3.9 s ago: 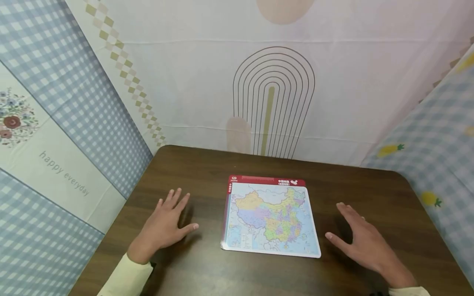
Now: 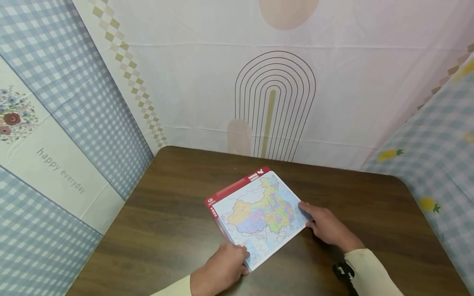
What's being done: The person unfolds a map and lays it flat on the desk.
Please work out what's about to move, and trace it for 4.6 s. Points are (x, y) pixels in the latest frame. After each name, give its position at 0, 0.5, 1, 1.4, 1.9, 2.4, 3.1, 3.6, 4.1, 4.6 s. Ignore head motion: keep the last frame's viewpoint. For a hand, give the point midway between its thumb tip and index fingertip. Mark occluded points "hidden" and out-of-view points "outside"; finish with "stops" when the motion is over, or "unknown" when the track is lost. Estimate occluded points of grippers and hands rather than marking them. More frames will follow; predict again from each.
left hand: (249, 267) (250, 267) (244, 244) (222, 213) (216, 200) (218, 203) (217, 205) (215, 212) (216, 223) (221, 238)
right hand: (304, 214) (304, 213) (301, 215) (283, 228) (260, 250) (252, 256) (252, 256) (261, 253) (275, 248) (283, 243)

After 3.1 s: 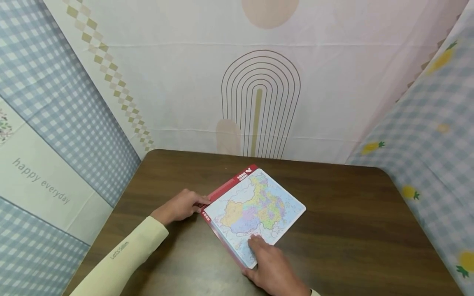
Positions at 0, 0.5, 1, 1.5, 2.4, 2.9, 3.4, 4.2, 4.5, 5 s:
left hand: (209, 206) (208, 214) (210, 225) (215, 240) stops
right hand: (247, 255) (256, 252) (269, 245) (277, 240) (275, 238) (273, 240) (259, 241) (235, 238) (230, 238) (227, 239)

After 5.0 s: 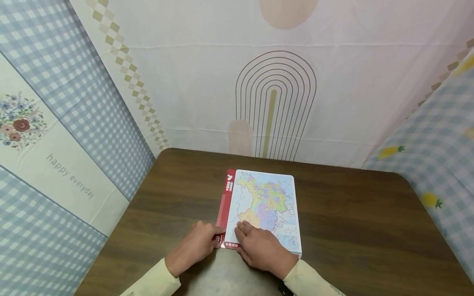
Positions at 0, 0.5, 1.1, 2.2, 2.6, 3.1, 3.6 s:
foldable China map with red border: (259, 212) (261, 212) (264, 212) (265, 211) (272, 209) (282, 204) (298, 211)
left hand: (225, 239) (225, 239) (225, 240) (225, 240) (211, 238) (188, 230) (187, 229)
right hand: (238, 239) (242, 235) (266, 230) (307, 227) (340, 226) (386, 251) (408, 264)

